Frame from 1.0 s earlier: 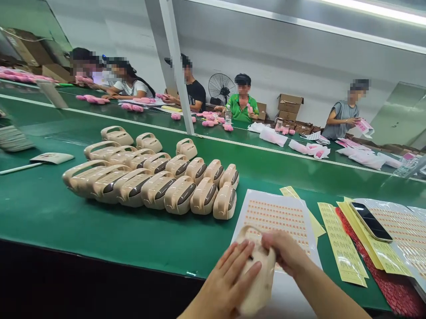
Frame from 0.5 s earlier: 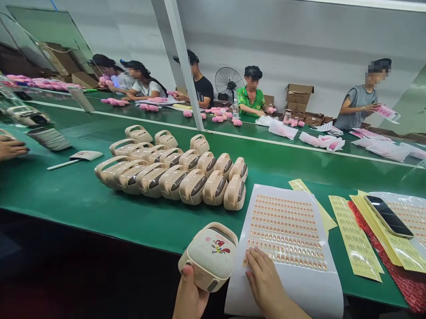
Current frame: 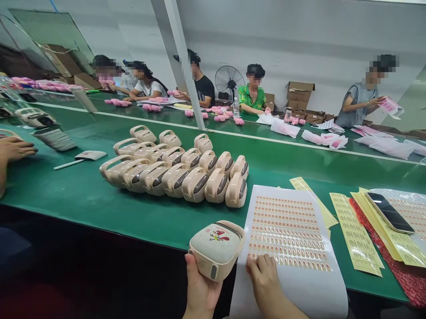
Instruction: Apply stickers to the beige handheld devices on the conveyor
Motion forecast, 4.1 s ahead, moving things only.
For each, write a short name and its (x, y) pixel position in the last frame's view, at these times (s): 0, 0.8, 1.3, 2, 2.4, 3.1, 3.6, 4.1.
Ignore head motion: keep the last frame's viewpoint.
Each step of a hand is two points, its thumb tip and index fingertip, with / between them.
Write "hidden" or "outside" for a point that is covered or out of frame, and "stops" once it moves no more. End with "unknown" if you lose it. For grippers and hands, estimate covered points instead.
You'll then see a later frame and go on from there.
beige handheld device with handle: (216, 250) (245, 255) (255, 253) (301, 269) hidden (304, 237) (314, 169) (323, 164)
left hand: (186, 254)/(201, 233) (213, 250)/(228, 237) (221, 249)/(235, 239) (260, 287)/(250, 241) (259, 287)/(250, 241) (250, 286)/(250, 243) unknown
right hand: (252, 264)/(245, 264) (253, 250)/(254, 261) (255, 243)/(261, 233) (261, 248)/(258, 235) (266, 249)/(256, 247) (264, 247)/(259, 217) (320, 173)/(319, 174) (323, 170)/(326, 168)

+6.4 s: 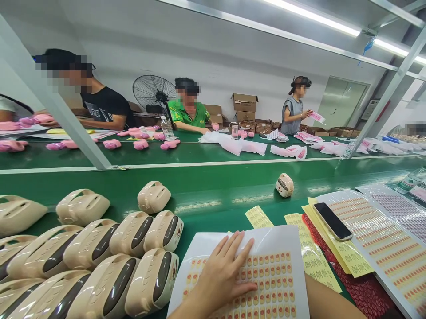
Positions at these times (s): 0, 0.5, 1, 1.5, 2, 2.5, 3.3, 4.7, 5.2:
beige handheld device with handle: (154, 197) (154, 197) (154, 197) (154, 197) (154, 197) (154, 197) (154, 197) (154, 197) (196, 193)
white sheet of orange stickers: (241, 284) (239, 310) outside outside outside (245, 313) (243, 262) (232, 252) (234, 256)
left hand: (256, 290)/(252, 242) (237, 294)/(230, 279) outside (248, 294)/(253, 297) (226, 293)/(223, 306) (210, 292)/(215, 290) (227, 223)/(226, 216) (237, 267)/(240, 253) unknown

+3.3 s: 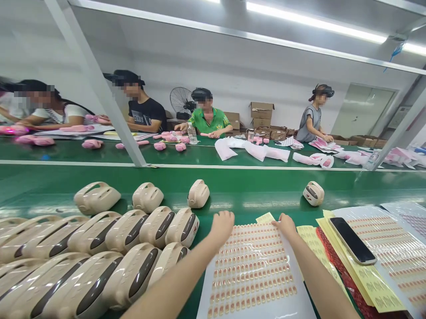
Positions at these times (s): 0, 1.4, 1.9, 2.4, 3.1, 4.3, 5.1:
beige handheld device with handle: (198, 194) (198, 194) (200, 193) (214, 257) (216, 248) (210, 251) (231, 268)
white sheet of orange stickers: (253, 270) (242, 259) (246, 263) stops
left hand: (239, 228)/(238, 220) (246, 275)/(249, 260) unknown
right hand: (275, 222)/(278, 222) (259, 217)/(266, 205) (213, 191)/(218, 189) (240, 229)/(234, 237) (271, 214)/(272, 221) (241, 243)/(251, 237) (248, 257)/(247, 242)

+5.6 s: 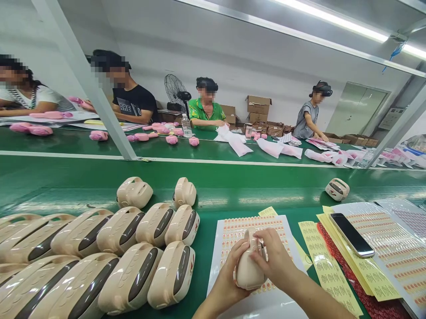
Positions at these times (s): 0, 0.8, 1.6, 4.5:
beige handheld device with handle: (251, 266) (233, 252) (236, 256) hidden
left hand: (254, 285)/(248, 245) (218, 251)/(232, 235) (225, 246)/(233, 241) unknown
right hand: (255, 251)/(253, 238) (256, 253)/(251, 254) (277, 231)/(280, 225) (280, 244)/(279, 232)

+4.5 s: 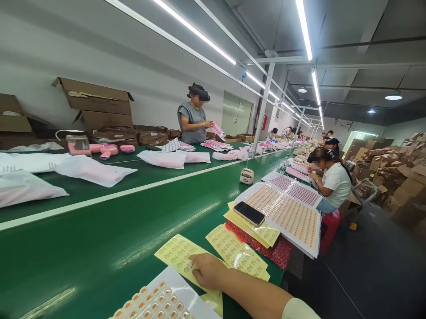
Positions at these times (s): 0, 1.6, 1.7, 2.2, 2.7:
right hand: (193, 274)/(187, 263) (140, 311)/(149, 311) outside outside outside/(144, 312)

